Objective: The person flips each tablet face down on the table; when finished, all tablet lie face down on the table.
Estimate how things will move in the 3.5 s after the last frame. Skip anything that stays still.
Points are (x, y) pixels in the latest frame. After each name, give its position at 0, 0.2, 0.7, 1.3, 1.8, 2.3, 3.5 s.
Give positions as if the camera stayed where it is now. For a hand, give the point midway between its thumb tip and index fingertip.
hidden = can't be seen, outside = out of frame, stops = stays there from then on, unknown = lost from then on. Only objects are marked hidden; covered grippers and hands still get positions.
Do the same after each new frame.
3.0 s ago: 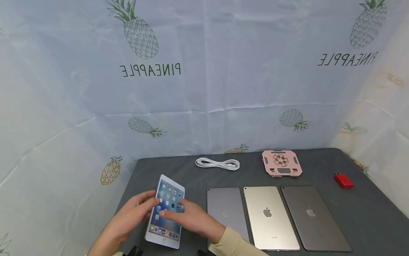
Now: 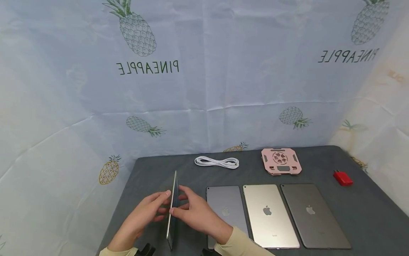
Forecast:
small gold iPad with white front: (172, 210) (175, 209) (180, 210) (184, 213) stops
left hand: (168, 195) (171, 198) (175, 204) (176, 205) (176, 206) (174, 206) (172, 209)
right hand: (172, 200) (175, 200) (183, 201) (195, 208) (198, 210) (195, 213) (190, 219)

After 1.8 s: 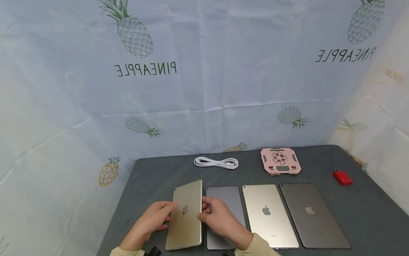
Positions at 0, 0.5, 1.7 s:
right hand: (197, 210) (193, 214) (188, 220)

